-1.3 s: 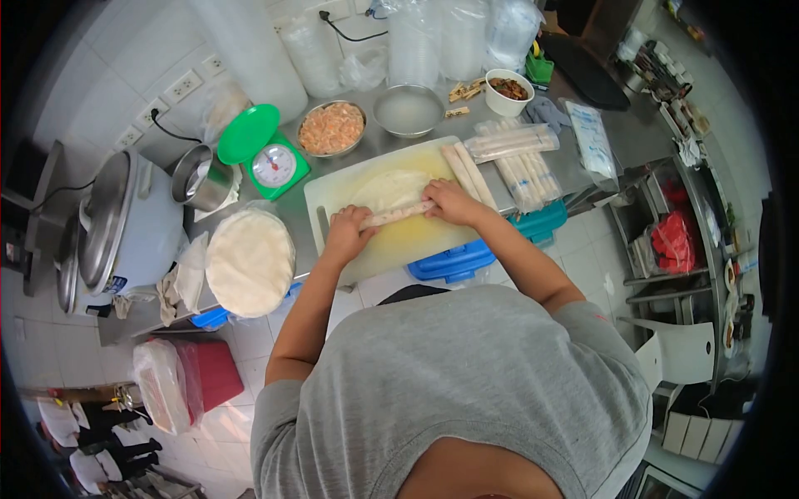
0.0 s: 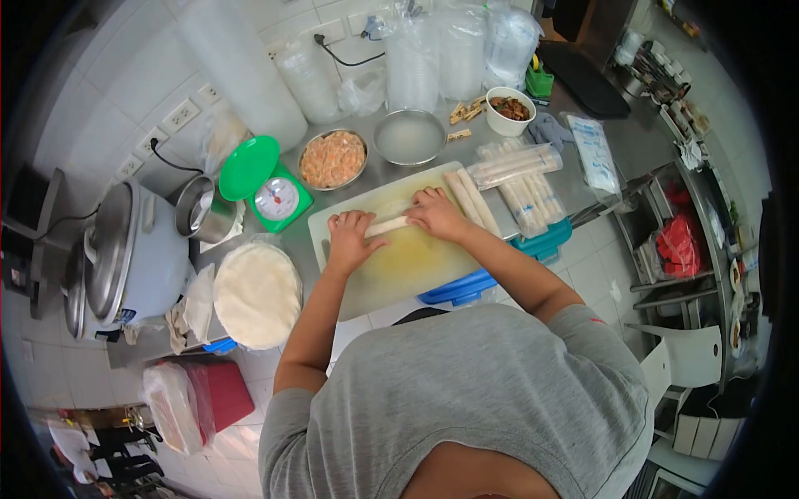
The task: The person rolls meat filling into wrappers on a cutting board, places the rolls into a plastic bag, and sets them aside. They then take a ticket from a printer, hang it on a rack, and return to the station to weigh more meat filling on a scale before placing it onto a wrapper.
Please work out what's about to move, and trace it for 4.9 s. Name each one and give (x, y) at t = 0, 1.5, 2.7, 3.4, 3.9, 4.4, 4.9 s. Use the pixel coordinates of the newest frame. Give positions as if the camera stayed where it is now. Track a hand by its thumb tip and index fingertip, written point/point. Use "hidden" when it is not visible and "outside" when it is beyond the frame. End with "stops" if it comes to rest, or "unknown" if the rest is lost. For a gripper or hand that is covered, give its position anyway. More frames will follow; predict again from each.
long white spring roll: (388, 225) (373, 248) (366, 235) (381, 252) (370, 260) (371, 249) (394, 212)
left hand: (381, 234)/(375, 222) (352, 205)/(356, 222) (385, 224)/(382, 234) (411, 247)/(403, 259) (396, 253)/(391, 258) (392, 236)/(386, 250) (279, 247)/(349, 206)
right hand: (412, 227)/(405, 211) (378, 252)/(378, 256) (410, 234)/(372, 229) (394, 225)/(372, 203) (392, 248)/(366, 210) (397, 265)/(379, 243) (443, 200)/(432, 184)

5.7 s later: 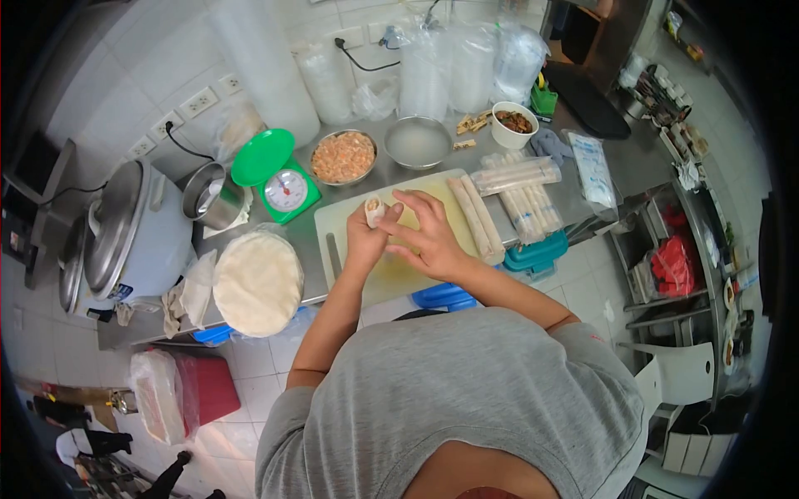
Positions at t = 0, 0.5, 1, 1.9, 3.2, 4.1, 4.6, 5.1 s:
long white spring roll: (375, 213) (379, 212) (383, 222) hidden (484, 210) stops
left hand: (397, 207)/(391, 216) (398, 200)/(391, 215) (403, 215)/(401, 222) (411, 229)/(409, 222) (452, 198)/(446, 196) (518, 186)/(508, 175) (591, 154)/(583, 139) (612, 164)/(607, 152)
right hand: (392, 248)/(382, 221) (388, 256)/(380, 219) (412, 212)/(394, 208) (389, 251)/(394, 235) (496, 206)/(499, 202) (606, 191)/(607, 185) (728, 261)/(728, 248) (736, 256)/(736, 244)

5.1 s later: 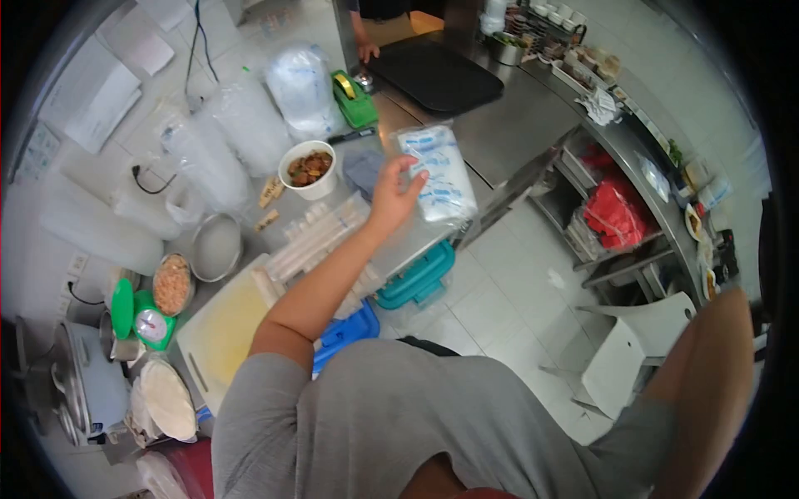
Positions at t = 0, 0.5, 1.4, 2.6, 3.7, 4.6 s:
long white spring roll: (268, 287) (268, 287) (268, 287) (268, 287) (268, 287) (243, 308)
clear plastic bag: hidden hidden (433, 177) (160, 342) (220, 325) (206, 343)
blue-printed pack of plastic bags: (437, 172) (437, 172) (431, 168) (409, 175) stops
left hand: (425, 177)/(414, 163) (90, 74)/(88, 48) (94, 65)/(84, 42) (115, 298)/(112, 296) (209, 365)/(203, 365) (217, 402)/(200, 388)
right hand: (580, 477)/(565, 478) (446, 233)/(449, 229) (420, 169)/(429, 174) (220, 346)/(223, 342) (268, 345)/(261, 316) (249, 331)/(250, 319)

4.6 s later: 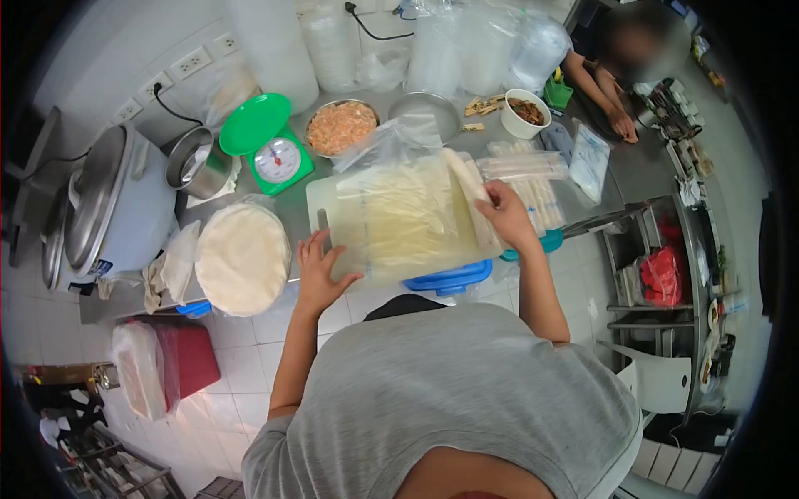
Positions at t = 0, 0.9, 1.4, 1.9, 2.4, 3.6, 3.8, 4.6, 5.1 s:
long white spring roll: (469, 183) (389, 247) (397, 231) (402, 219) (416, 212) (391, 207) (392, 213) (393, 215) (405, 231)
long white spring roll: (469, 199) (469, 199) (469, 199) (469, 199) (465, 196) (395, 200) (395, 202) (393, 206) (404, 222)
clear plastic bag: (393, 200) (393, 196) (399, 185) (401, 173) (407, 173) (391, 170) (390, 173) (387, 181) (403, 206)
left hand: (358, 274)/(346, 249) (350, 275)/(347, 272) (345, 224)/(342, 225) (397, 230)/(387, 213) (396, 222)/(387, 214) (384, 216)/(379, 204) (382, 212)/(379, 202) (384, 230)/(375, 211) (397, 230)/(384, 229)
right hand: (474, 206)/(476, 196) (422, 252)/(417, 235) (451, 239)/(458, 210) (417, 229)/(421, 207) (472, 202)/(489, 201) (397, 211)/(392, 195) (406, 215)/(400, 195) (418, 217)/(406, 204) (424, 220)/(427, 221)

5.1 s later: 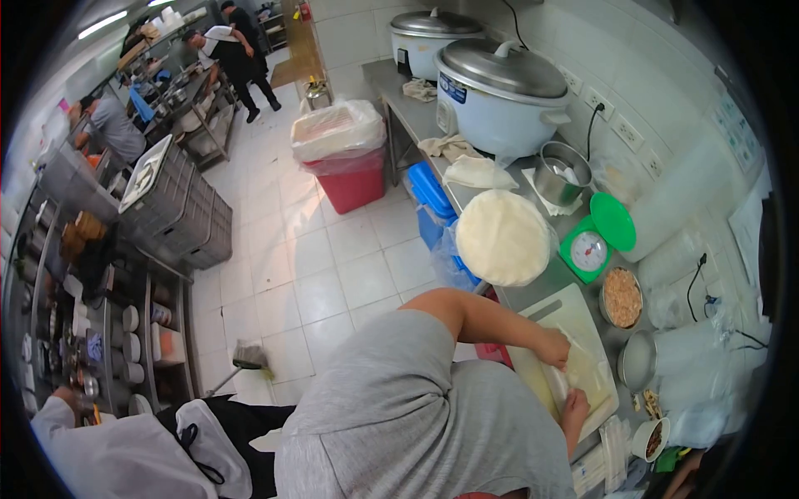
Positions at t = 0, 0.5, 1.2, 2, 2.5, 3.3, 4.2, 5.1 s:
long white spring roll: (558, 378) (559, 377) (570, 395) (558, 379) (556, 371) (557, 380) (565, 368) (572, 378)
long white spring roll: (566, 375) (569, 375) (581, 393) (567, 377) (564, 367) (567, 372) (593, 373) (602, 387)
long white spring roll: (598, 418) (598, 418) (599, 415) (577, 368) (572, 365) (567, 376) (579, 363) (586, 372)
left hand: (560, 372)/(556, 360) (568, 361)/(564, 349) (563, 391)/(569, 374) (567, 363)/(569, 352) (562, 355)/(567, 350) (547, 377)/(553, 365) (579, 343)/(581, 337) (580, 347)/(586, 347)
right hand: (573, 390)/(569, 393) (586, 391)/(589, 394) (586, 420)/(591, 422) (574, 370)/(575, 360) (568, 382)/(583, 367) (559, 395)/(570, 381) (592, 374)/(602, 373) (600, 391)/(604, 391)

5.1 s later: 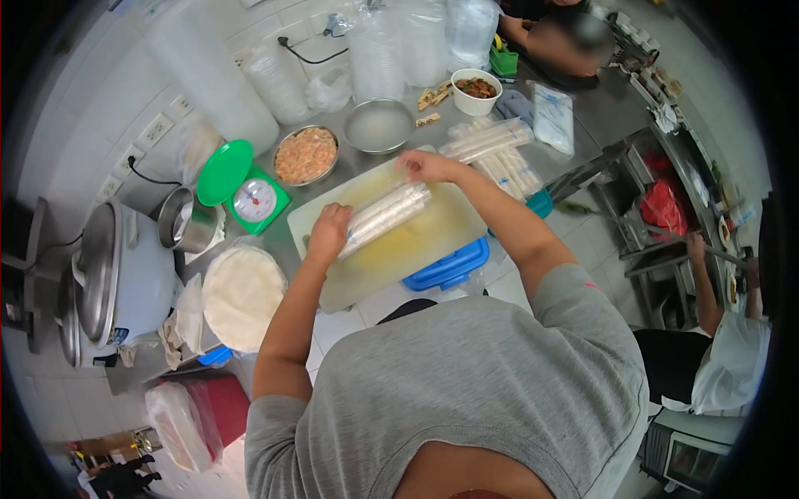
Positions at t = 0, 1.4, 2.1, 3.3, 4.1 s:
long white spring roll: (386, 221) (386, 221) (428, 218) hidden hidden
long white spring roll: (382, 213) (383, 214) (425, 211) hidden hidden
long white spring roll: (378, 207) (379, 207) (423, 204) hidden hidden
clear plastic bag: (381, 211) (383, 216) (416, 219) (490, 144) (490, 144)
left hand: (348, 217)/(349, 210) (347, 220)/(351, 214) (416, 233)/(412, 206) (376, 230)/(345, 219) (295, 179)/(294, 184)
right hand: (405, 179)/(405, 173) (417, 181)/(415, 171) (455, 224)/(437, 195) (450, 159)/(438, 137) (290, 153)/(298, 141)

